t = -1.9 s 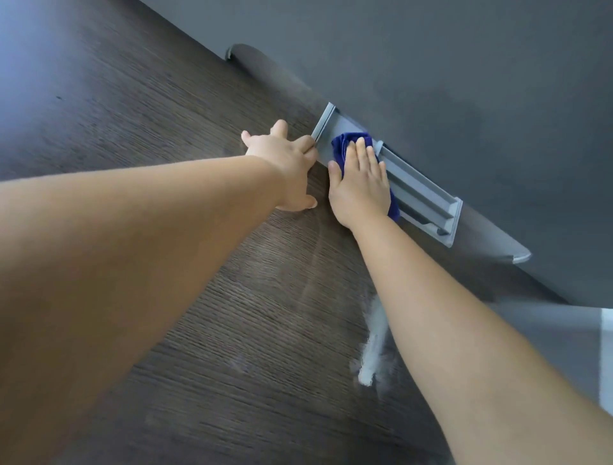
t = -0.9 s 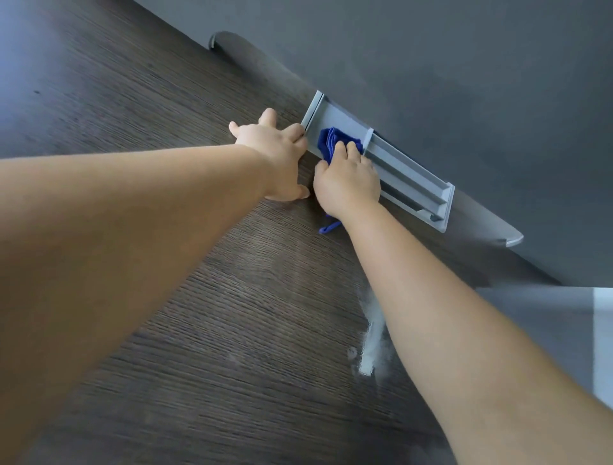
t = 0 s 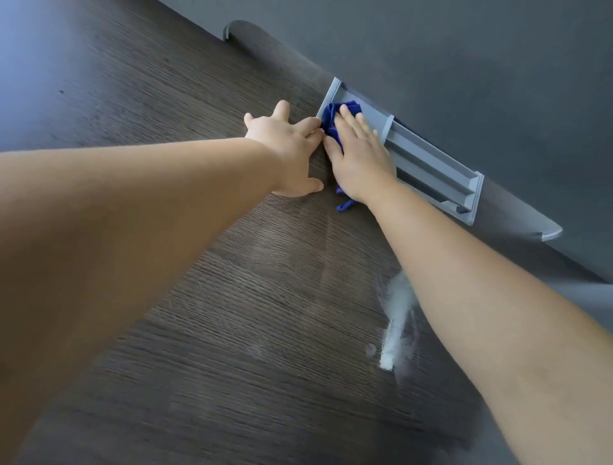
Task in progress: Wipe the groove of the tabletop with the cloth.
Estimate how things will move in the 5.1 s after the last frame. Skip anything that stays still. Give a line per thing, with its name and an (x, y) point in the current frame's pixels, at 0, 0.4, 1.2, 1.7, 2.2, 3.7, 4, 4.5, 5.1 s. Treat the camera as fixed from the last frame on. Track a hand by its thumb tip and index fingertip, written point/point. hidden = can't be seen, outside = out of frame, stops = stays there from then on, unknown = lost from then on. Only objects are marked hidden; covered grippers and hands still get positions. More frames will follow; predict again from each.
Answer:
blue cloth: (349, 129) (348, 145) (424, 199) (405, 182) (408, 184) (461, 212) (419, 186) (469, 212) (467, 212)
left hand: (323, 183)/(320, 127) (325, 182)/(321, 124) (361, 194)/(364, 138) (373, 211)/(374, 153) (371, 212)/(371, 155) (391, 220)/(369, 159) (397, 230)/(369, 162) (417, 239)/(412, 171) (413, 241)/(414, 173)
right hand: (329, 134)/(339, 107) (337, 150)/(337, 120) (413, 209)/(420, 178) (379, 172)/(393, 146) (388, 156)/(391, 146) (457, 210)/(454, 187) (409, 171)/(404, 150) (466, 206)/(460, 185) (466, 211)/(464, 185)

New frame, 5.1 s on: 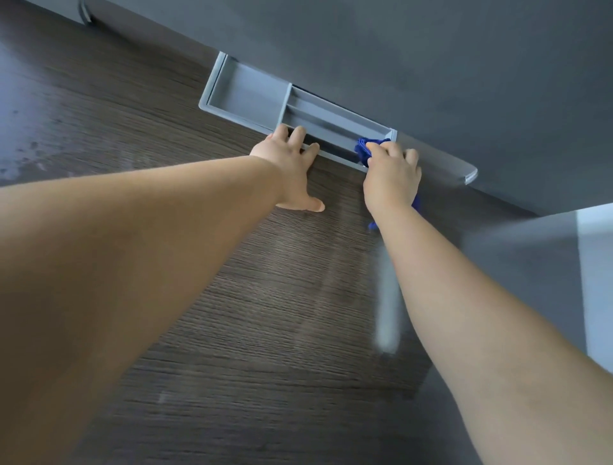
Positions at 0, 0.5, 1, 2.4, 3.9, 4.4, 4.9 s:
blue cloth: (383, 167) (340, 150) (324, 150) (308, 133) (346, 143) (373, 156) (383, 159)
left hand: (326, 203)/(318, 135) (300, 190)/(298, 129) (291, 174)/(279, 126) (297, 186)/(280, 132) (310, 189)/(279, 130) (310, 195)/(282, 132) (342, 200)/(330, 136)
right hand: (381, 166)/(376, 141) (327, 138)/(321, 122) (311, 135)/(305, 109) (295, 119)/(298, 91) (318, 136)/(326, 109) (343, 143)/(357, 119) (354, 149)/(372, 127)

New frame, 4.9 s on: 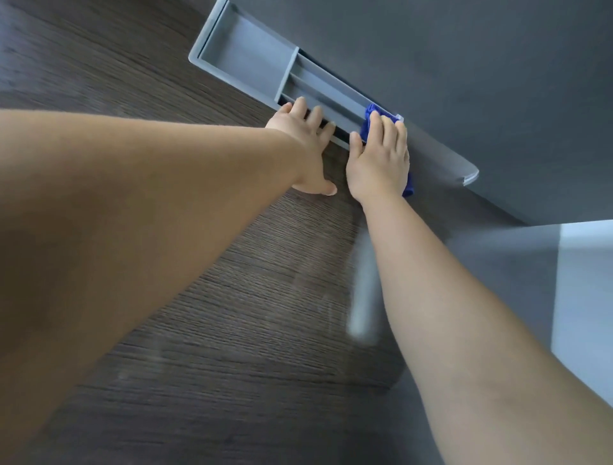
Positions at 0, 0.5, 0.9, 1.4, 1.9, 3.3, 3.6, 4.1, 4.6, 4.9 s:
blue cloth: (386, 149) (390, 149) (391, 152) (391, 177) (372, 165) (209, 62) (288, 162) (393, 216) (416, 323) (432, 361)
left hand: (339, 187)/(334, 116) (338, 187)/(334, 115) (338, 186)/(335, 114) (331, 171)/(329, 104) (269, 137)/(254, 79) (125, 90)/(137, 72) (161, 188)/(173, 174) (276, 311)/(277, 286) (339, 422)/(328, 386) (319, 447)/(327, 409)
right hand: (357, 134)/(379, 111) (364, 144)/(388, 121) (362, 157)/(389, 131) (361, 181)/(391, 155) (345, 164)/(368, 136) (159, 76)/(181, 31) (251, 181)/(268, 139) (366, 221)/(385, 191) (389, 340)/(400, 302) (401, 374)/(418, 338)

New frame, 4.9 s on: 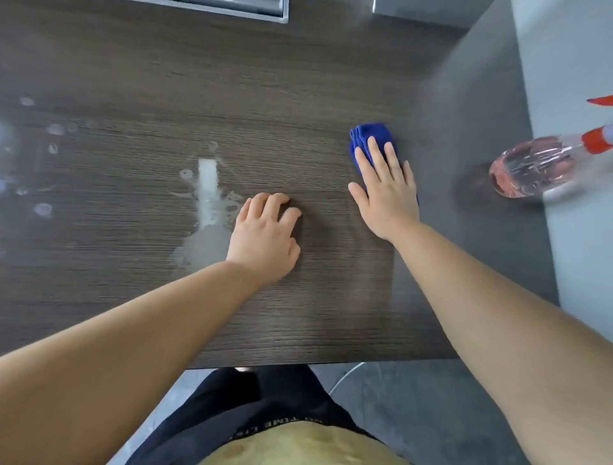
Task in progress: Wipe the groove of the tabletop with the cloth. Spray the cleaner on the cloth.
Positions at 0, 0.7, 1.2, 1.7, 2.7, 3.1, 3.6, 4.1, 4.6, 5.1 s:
blue cloth: (379, 165) (290, 289) (307, 290) (316, 287) (329, 270) (324, 284) (324, 281) (322, 283) (333, 265) (328, 246)
left hand: (287, 245)/(289, 221) (241, 299)/(253, 266) (281, 266)/(284, 236) (307, 263)/(304, 264) (265, 330)/(282, 294) (296, 326)/(279, 318) (283, 250)/(279, 254) (286, 342)/(288, 303) (289, 268)/(287, 250) (287, 296)/(297, 264)
right hand: (353, 184)/(360, 150) (324, 293)/(333, 264) (336, 303)/(333, 282) (314, 328)/(340, 290) (358, 320)/(350, 302) (361, 323)/(357, 319) (369, 248)/(374, 242) (333, 354)/(340, 310) (374, 269)/(366, 259) (358, 262)/(367, 234)

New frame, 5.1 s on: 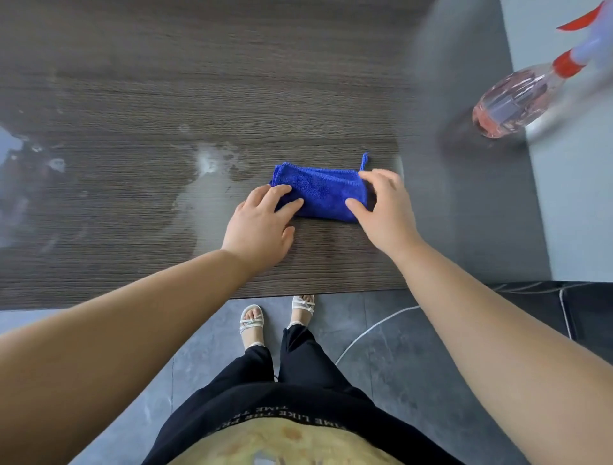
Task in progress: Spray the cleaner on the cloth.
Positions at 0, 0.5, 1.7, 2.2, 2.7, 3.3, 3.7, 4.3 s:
blue cloth: (321, 193) (381, 164) stops
pink spray bottle with red trigger: (544, 82) (544, 82) (509, 115) (444, 251) (444, 250) (424, 206) (445, 217) (427, 228)
left hand: (284, 237)/(291, 208) (375, 166)/(374, 136) (358, 195)/(348, 143) (349, 227)/(363, 187) (336, 233)/(362, 190) stops
right hand: (348, 202)/(356, 176) (402, 180)/(412, 187) (492, 95)/(497, 59) (400, 198)/(395, 172) (398, 198)/(399, 191) (381, 158)/(383, 156) (405, 168)/(405, 157) (393, 174)/(395, 163)

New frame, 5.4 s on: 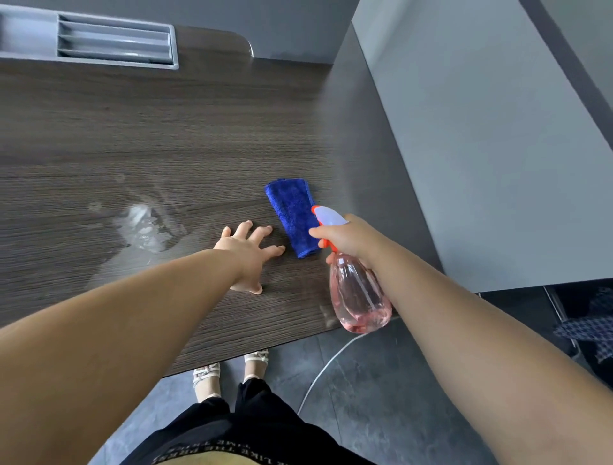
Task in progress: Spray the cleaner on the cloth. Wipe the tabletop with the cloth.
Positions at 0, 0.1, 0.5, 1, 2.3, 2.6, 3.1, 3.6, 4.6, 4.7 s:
blue cloth: (293, 216) (293, 216) (293, 216) (293, 216) (298, 216) (292, 210) (293, 223) (297, 220) (324, 218) (318, 218)
pink spray bottle with red trigger: (351, 272) (346, 263) (365, 263) (394, 165) (400, 151) stops
left hand: (262, 288)/(283, 242) (263, 288)/(283, 242) (272, 249)/(274, 228) (283, 245)/(244, 185) (276, 241)/(250, 190) (236, 231)/(213, 193) (225, 244)/(205, 201) (225, 244)/(205, 200) (225, 244)/(208, 203) (240, 246)/(225, 210)
right hand: (312, 229)/(318, 220) (307, 221)/(308, 204) (328, 226)/(323, 202) (395, 128)/(400, 119) (298, 212)/(309, 212) (285, 214)/(292, 197) (281, 231)/(280, 204) (297, 204)/(299, 205) (307, 216)/(310, 193) (297, 211)/(307, 187)

